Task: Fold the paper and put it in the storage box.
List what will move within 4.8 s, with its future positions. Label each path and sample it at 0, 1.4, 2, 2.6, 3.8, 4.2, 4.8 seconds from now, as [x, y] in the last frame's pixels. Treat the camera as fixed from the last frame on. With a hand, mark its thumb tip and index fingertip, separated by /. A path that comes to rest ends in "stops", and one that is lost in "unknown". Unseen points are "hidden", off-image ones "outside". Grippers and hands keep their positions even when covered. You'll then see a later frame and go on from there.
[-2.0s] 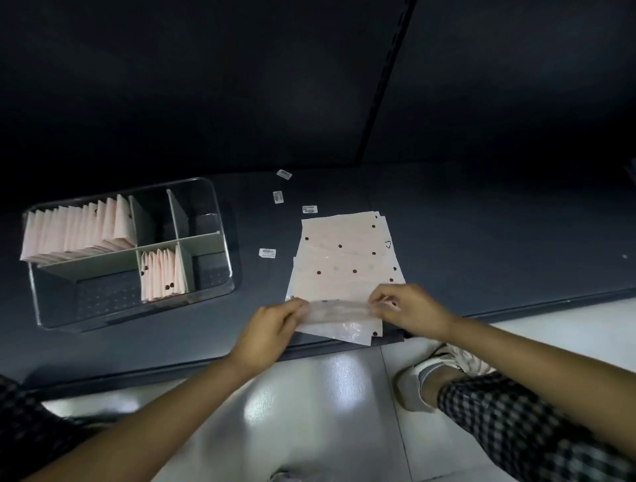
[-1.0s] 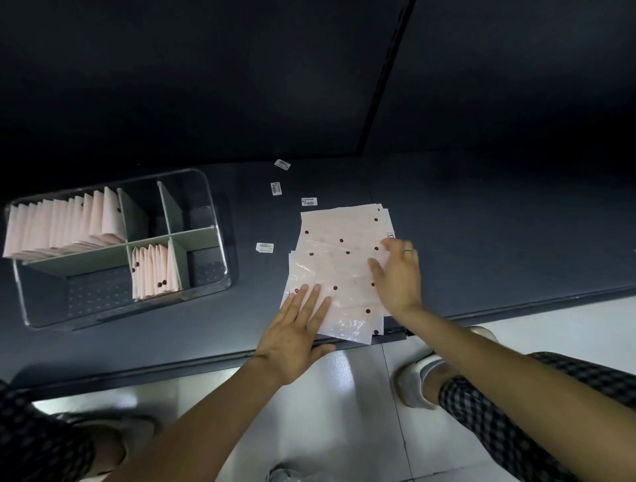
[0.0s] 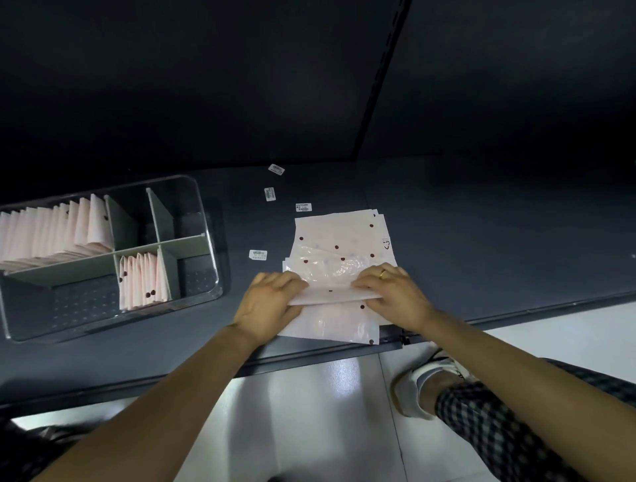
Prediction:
pink dotted plastic bag: [333, 285] [340, 250] [292, 270] [269, 320] [201, 278] [198, 280] [161, 268]
left hand: [296, 306]/[302, 287] [313, 261]/[311, 278] [277, 278]/[278, 277] [245, 269]/[257, 279] [182, 292]/[188, 274] [168, 299]/[164, 283] [149, 304]/[146, 288]
right hand: [365, 296]/[353, 281] [369, 229]/[373, 231] [296, 269]/[290, 274] [294, 286]/[274, 298] [206, 272]/[188, 276] [204, 271]/[193, 268] [163, 261]/[172, 259]

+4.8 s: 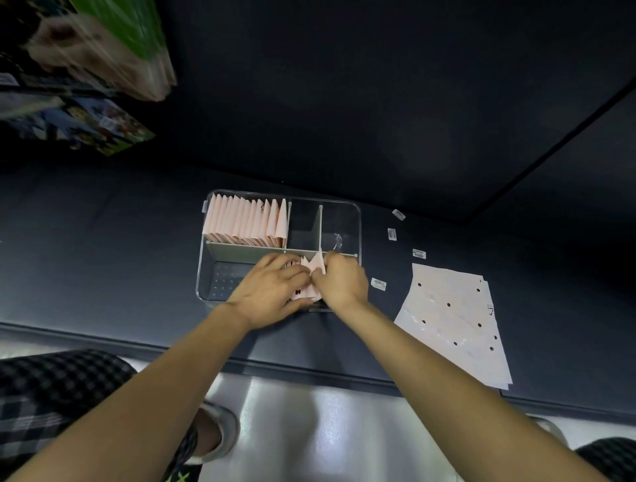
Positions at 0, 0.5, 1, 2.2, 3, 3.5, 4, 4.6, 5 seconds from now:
pink dotted plastic bag: [316, 273] [316, 273] [314, 286] hidden hidden hidden hidden hidden hidden
pink dotted plastic bag: [445, 323] [445, 323] [445, 323] [454, 341] [439, 322] [442, 326] [440, 324] [445, 314] [447, 311]
left hand: [311, 301]/[302, 286] [317, 309]/[308, 283] [319, 302]/[318, 266] [413, 344]/[420, 314] [432, 367]/[430, 320] [427, 364]/[428, 320] [411, 336]/[414, 319] [413, 299]/[409, 303] [437, 307]/[434, 285]
right hand: [322, 268]/[325, 268] [320, 274]/[323, 279] [316, 278]/[319, 289] [480, 343]/[482, 351] [478, 319]/[467, 317] [432, 380]/[437, 347] [456, 367]/[460, 350] [473, 328]/[483, 344] [474, 318]/[490, 335]

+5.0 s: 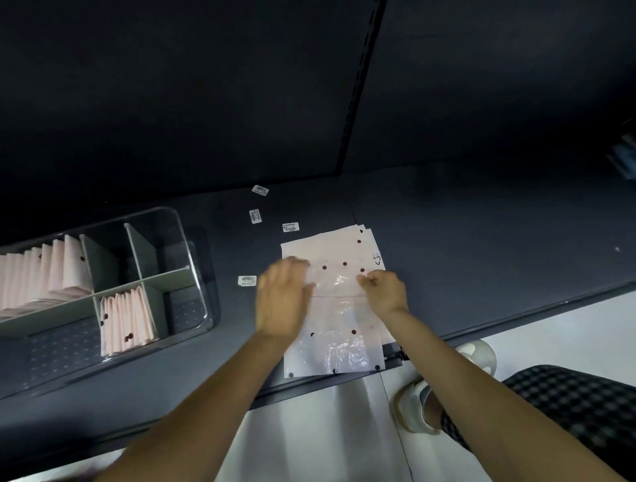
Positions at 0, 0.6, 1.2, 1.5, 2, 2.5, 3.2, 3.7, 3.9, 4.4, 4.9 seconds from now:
pink dotted plastic bag: [328, 281] [319, 277] [335, 275] [316, 262] [278, 304] [263, 318] [256, 354] [242, 356] [246, 338] [207, 305] [189, 296]
left hand: [313, 283]/[305, 260] [332, 316]/[323, 273] [323, 288]/[322, 262] [309, 258]/[318, 277] [257, 307]/[268, 308] [242, 329]/[236, 332] [208, 337]/[216, 330] [215, 330]/[221, 339] [223, 346]/[223, 349] [181, 336]/[179, 334] [162, 340]/[136, 317]
right hand: [362, 275]/[375, 291] [318, 296]/[317, 265] [361, 277]/[345, 271] [334, 247]/[339, 236] [285, 306]/[282, 310] [268, 322]/[268, 324] [259, 331]/[240, 338] [238, 329]/[224, 342] [246, 317]/[237, 329] [210, 322]/[223, 311] [173, 287]/[189, 302]

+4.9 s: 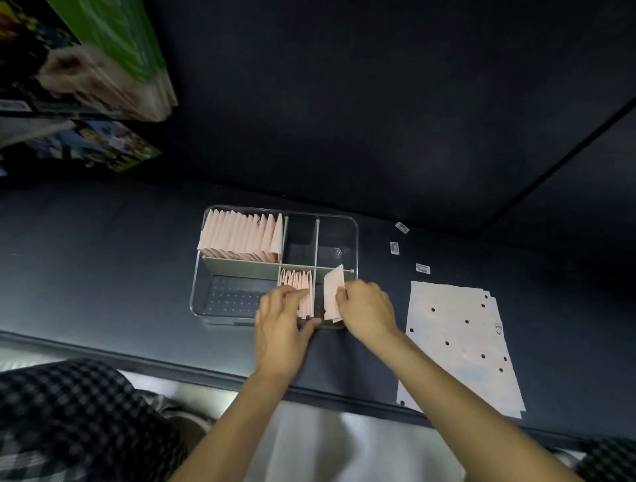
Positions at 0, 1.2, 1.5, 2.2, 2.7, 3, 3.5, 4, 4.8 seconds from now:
pink dotted plastic bag: [455, 348] [455, 348] [455, 370] [444, 338] [445, 333] [444, 331] [451, 335] [444, 332] [446, 317]
left hand: [319, 321]/[307, 294] [339, 325]/[334, 295] [419, 430]/[426, 371] [414, 352]/[396, 323] [461, 387]/[445, 334] [453, 389]/[441, 336] [438, 374]/[436, 332] [413, 347]/[422, 329] [467, 343]/[460, 302]
right hand: [345, 283]/[347, 299] [428, 387]/[432, 342] [471, 440]/[469, 382] [459, 316]/[485, 328] [463, 310]/[471, 322] [468, 311]/[467, 313] [475, 390]/[469, 346] [476, 355]/[462, 330] [472, 326]/[475, 327]

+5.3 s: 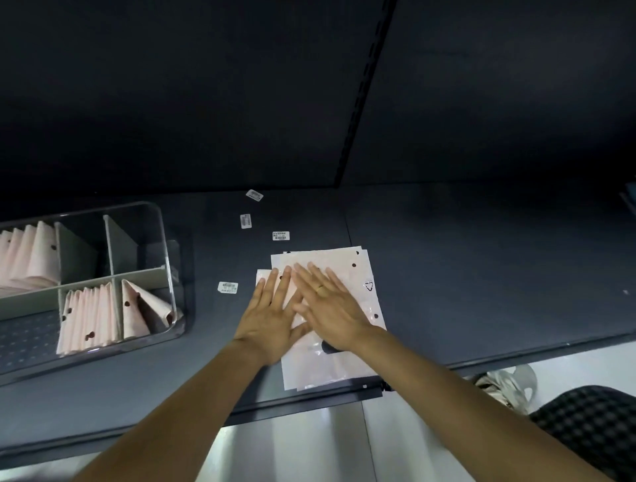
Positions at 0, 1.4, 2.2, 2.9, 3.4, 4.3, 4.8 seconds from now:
pink dotted plastic bag: [301, 283] [299, 324] [298, 307] [292, 308] [296, 308] [254, 352] [183, 318]
left hand: [315, 321]/[304, 275] [277, 341]/[300, 315] [283, 315]/[277, 320] [304, 346]/[298, 298] [290, 340]/[286, 296] [245, 343]/[243, 343] [166, 326]/[155, 302]
right hand: [296, 301]/[295, 266] [319, 351]/[304, 325] [312, 304]/[317, 317] [283, 316]/[286, 282] [298, 298]/[300, 281] [261, 341]/[261, 317] [202, 314]/[199, 321]

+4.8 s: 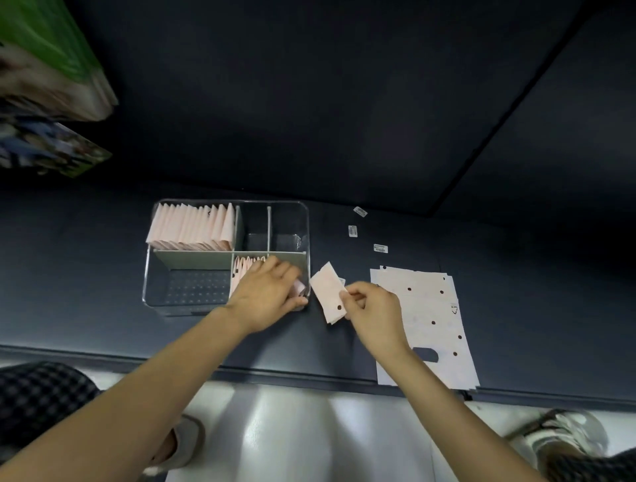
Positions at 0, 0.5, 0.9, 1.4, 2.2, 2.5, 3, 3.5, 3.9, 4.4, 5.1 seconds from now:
pink dotted plastic bag: [329, 292] [288, 272] [278, 291] hidden hidden hidden hidden hidden hidden hidden hidden
pink dotted plastic bag: [419, 325] [419, 325] [419, 325] [419, 325] [410, 341] [405, 333] [393, 321] [392, 320] [396, 322] [396, 322] [393, 315]
left hand: [309, 296]/[298, 278] [285, 302]/[276, 287] [283, 302]/[286, 269] [304, 303]/[297, 279] [388, 399]/[382, 393] [383, 336]/[377, 349] [385, 324]/[385, 309] [399, 378]/[393, 329] [399, 380]/[392, 331] [396, 358]/[392, 328] [381, 330]/[379, 322]
right hand: [345, 292]/[339, 297] [298, 268]/[298, 273] [285, 285]/[287, 292] [407, 377]/[410, 336] [437, 392]/[436, 393] [439, 375]/[434, 342] [428, 310]/[439, 321] [430, 309]/[441, 319] [386, 359]/[386, 327] [424, 364]/[431, 350] [430, 326]/[423, 320]

